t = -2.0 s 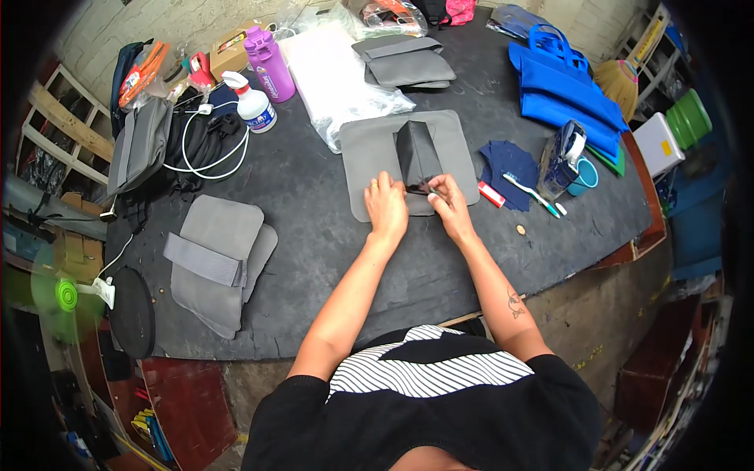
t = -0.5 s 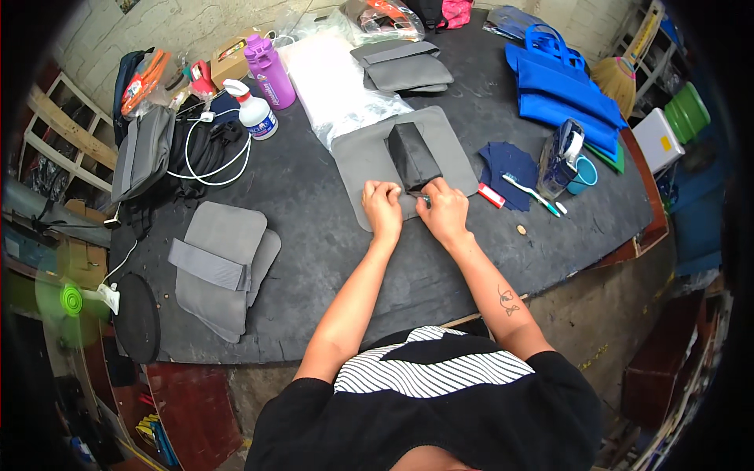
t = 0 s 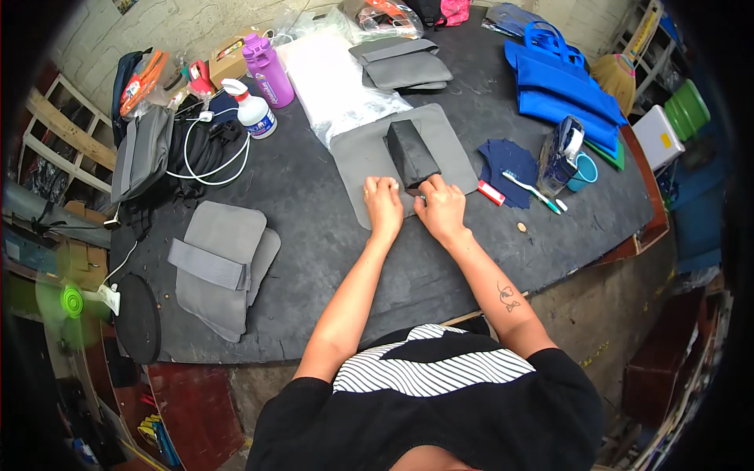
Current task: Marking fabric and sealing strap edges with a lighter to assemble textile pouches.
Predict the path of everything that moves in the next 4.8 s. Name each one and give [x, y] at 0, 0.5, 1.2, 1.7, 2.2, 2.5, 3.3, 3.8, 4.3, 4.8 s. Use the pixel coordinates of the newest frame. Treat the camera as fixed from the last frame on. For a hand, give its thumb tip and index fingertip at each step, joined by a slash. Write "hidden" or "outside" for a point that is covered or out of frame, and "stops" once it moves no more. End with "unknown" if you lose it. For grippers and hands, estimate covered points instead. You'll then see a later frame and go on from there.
gray fabric panel with dark pocket: [408, 158] [407, 158] [407, 159] [408, 159] [406, 160] [408, 160] [408, 160] [408, 160] [409, 159] [394, 180]
green thread snips: [418, 198] [422, 192] [421, 197] [413, 198] [412, 197] [450, 197] [430, 222] [451, 222] [482, 232] [485, 143]
left hand: [395, 187]/[392, 184] [390, 189]/[389, 186] [402, 194]/[399, 191] [399, 192]/[398, 192] [398, 193]/[396, 192] [399, 199]/[397, 198] [221, 360]/[215, 358] [279, 249]/[267, 240] [398, 137]/[386, 127] [359, 178]/[350, 179]
right hand: [421, 199]/[424, 194] [418, 197]/[421, 191] [426, 201]/[430, 198] [419, 201]/[420, 198] [417, 200]/[420, 198] [446, 201]/[454, 194] [431, 224]/[427, 211] [440, 228]/[449, 221] [470, 233]/[483, 227] [457, 144]/[472, 136]

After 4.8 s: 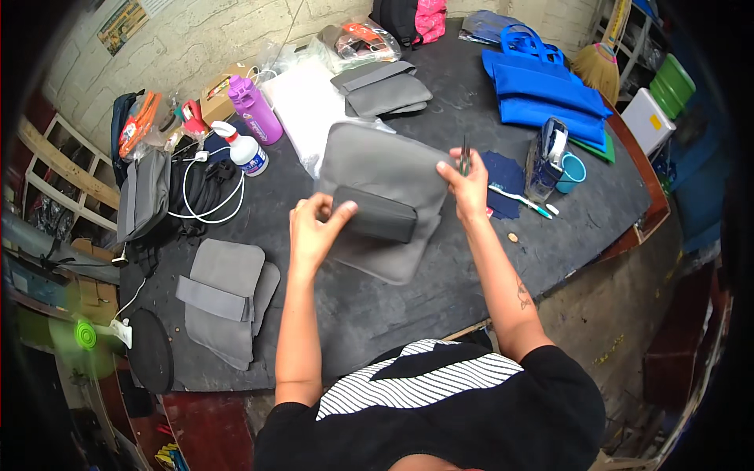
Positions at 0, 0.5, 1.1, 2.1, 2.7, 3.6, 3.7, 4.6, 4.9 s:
gray fabric panel with dark pocket: [377, 207] [379, 216] [334, 189] [349, 201] [337, 198] [332, 190] [332, 187] [320, 175] [330, 181]
green thread snips: [465, 159] [442, 118] [432, 227] hidden hidden hidden hidden [436, 236] [436, 236]
red lighter: [489, 212] [489, 212] [489, 212] [418, 193] [410, 191] [384, 190] [382, 188] [423, 156] [409, 165]
left hand: [345, 209]/[337, 210] [332, 236]/[359, 225] [275, 200]/[320, 187] [303, 205]/[320, 191] [292, 197]/[315, 184] [289, 193]/[319, 182] [291, 192]/[322, 180] [283, 192]/[305, 175] [315, 197]/[320, 181]
right hand: [437, 163]/[452, 153] [403, 131]/[415, 116] [442, 219]/[449, 210] [401, 194]/[414, 188] [393, 195]/[405, 188] [382, 193]/[393, 184] [381, 189]/[392, 180] [399, 154]/[413, 145] [394, 168]/[409, 161]

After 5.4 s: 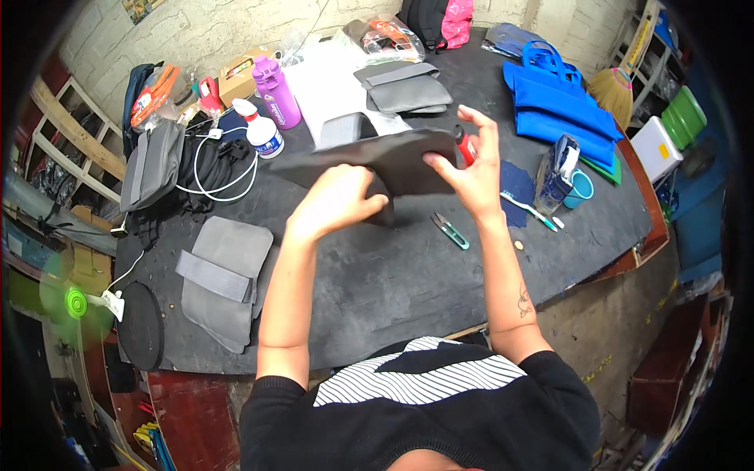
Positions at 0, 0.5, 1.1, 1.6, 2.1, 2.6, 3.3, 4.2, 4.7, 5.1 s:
gray fabric panel with dark pocket: [375, 165] [387, 180] [393, 159] [399, 206] [378, 231] [378, 232] [376, 234] stops
red lighter: [465, 146] [461, 141] [475, 123] [462, 153] [422, 152] [438, 160] [380, 254] [399, 197] [402, 198] [457, 193]
left hand: [382, 200]/[357, 192] [409, 214]/[405, 197] [383, 190]/[373, 163] [340, 225]/[343, 216] [353, 229]/[385, 211] [365, 224]/[389, 207] [368, 247]/[364, 231] [353, 254]/[353, 242] [345, 253]/[350, 247] [318, 268]/[302, 257]
right hand: [435, 147]/[457, 125] [438, 142]/[442, 134] [448, 120]/[449, 106] [438, 154]/[438, 156] [401, 156]/[406, 158] [418, 159]/[425, 158] [383, 251]/[369, 226] [382, 212]/[398, 215] [389, 206]/[399, 206] [441, 194]/[453, 187]

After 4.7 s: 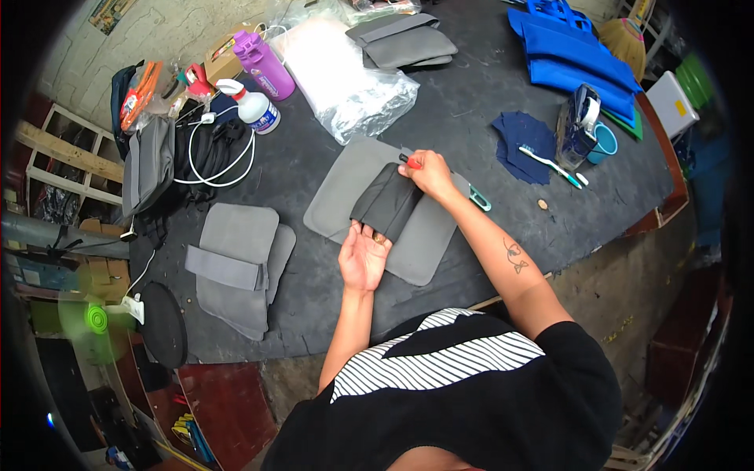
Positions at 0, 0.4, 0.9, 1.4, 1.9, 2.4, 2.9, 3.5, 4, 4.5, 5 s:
gray fabric panel with dark pocket: [384, 207] [385, 207] [404, 167] [403, 155] [369, 147] [365, 136] [401, 108] [397, 123] [392, 122] [400, 113] [402, 116]
green thread snips: [478, 198] [478, 198] [471, 197] [464, 197] [458, 197] [464, 127] [416, 154] [413, 165] [489, 124] [490, 102] [484, 100]
red lighter: [411, 161] [472, 152] [498, 168] stops
left hand: [356, 226]/[360, 218] [329, 244]/[312, 234] [345, 161]/[320, 129] [359, 153]/[335, 120] [356, 117]/[387, 76] [334, 104]/[350, 65] [376, 88]/[382, 62] [359, 81]/[363, 59] [328, 155]/[327, 139] [324, 125]/[324, 121] [324, 119]/[329, 124]
right hand: [399, 169]/[410, 168] [454, 153]/[467, 143] [465, 191]/[473, 181] [469, 207]/[466, 189] [472, 202]/[471, 191] [448, 134]/[455, 125] [388, 160]/[436, 124] [392, 154]/[427, 136] [457, 114]/[480, 98] [463, 102]/[471, 101] [460, 97]/[467, 99]

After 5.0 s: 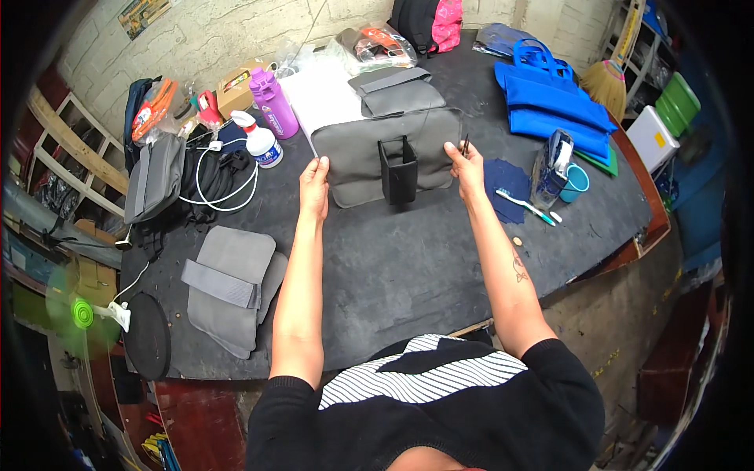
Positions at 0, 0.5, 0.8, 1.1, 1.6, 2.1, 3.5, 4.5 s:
gray fabric panel with dark pocket: [394, 161] [392, 162] [394, 158] [393, 160] [390, 163] [397, 160] [418, 212] [410, 217]
green thread snips: [464, 147] [421, 183] [430, 196] [441, 196] [463, 150] [468, 151] [436, 174] [442, 154]
left hand: [325, 159]/[330, 163] [328, 156]/[335, 156] [327, 154]/[333, 152] [325, 154]/[332, 151] [322, 154]/[318, 145] [393, 144]/[393, 134] [408, 180]/[408, 175] [379, 171]/[376, 172]
right hand: [446, 145]/[452, 147] [403, 181]/[429, 160] [413, 187]/[425, 172] [425, 186]/[433, 175] [446, 147]/[452, 140] [452, 146]/[453, 146] [445, 177]/[443, 163] [431, 165]/[435, 154]

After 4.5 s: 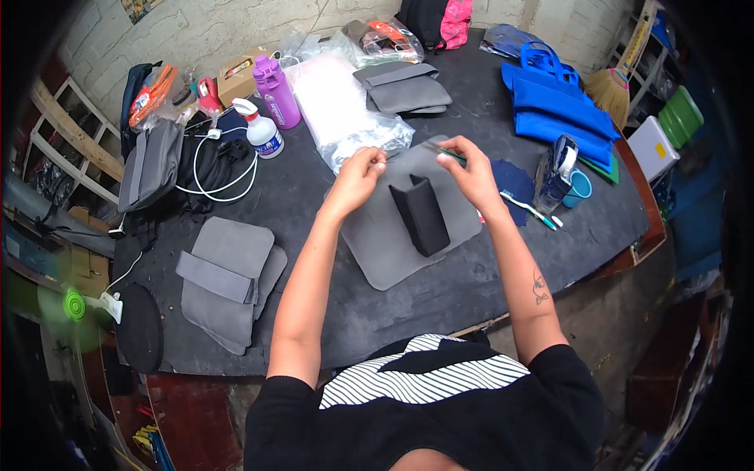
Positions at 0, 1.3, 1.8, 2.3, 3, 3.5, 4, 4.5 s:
gray fabric panel with dark pocket: [412, 215] [401, 221] [404, 220] [405, 216] [405, 215] [405, 215] [407, 179] [399, 190]
green thread snips: [448, 153] [405, 188] [433, 181] [428, 183] [454, 180] [484, 200] [512, 222] [512, 222]
red lighter: [481, 217] [481, 217] [481, 217] [481, 217] [481, 217] [481, 217] [484, 187] [422, 175]
left hand: [383, 167]/[380, 169] [384, 171]/[384, 176] [406, 173]/[401, 172] [395, 166]/[392, 172] [372, 158]/[371, 161] [322, 206]/[312, 191] [380, 150]/[375, 134] [393, 174]/[411, 157]
right hand: [437, 163]/[440, 153] [406, 192]/[412, 185] [425, 183]/[427, 179] [422, 187]/[427, 180] [443, 180]/[449, 174] [487, 208]/[498, 193] [473, 193]/[482, 184] [411, 180]/[424, 174]

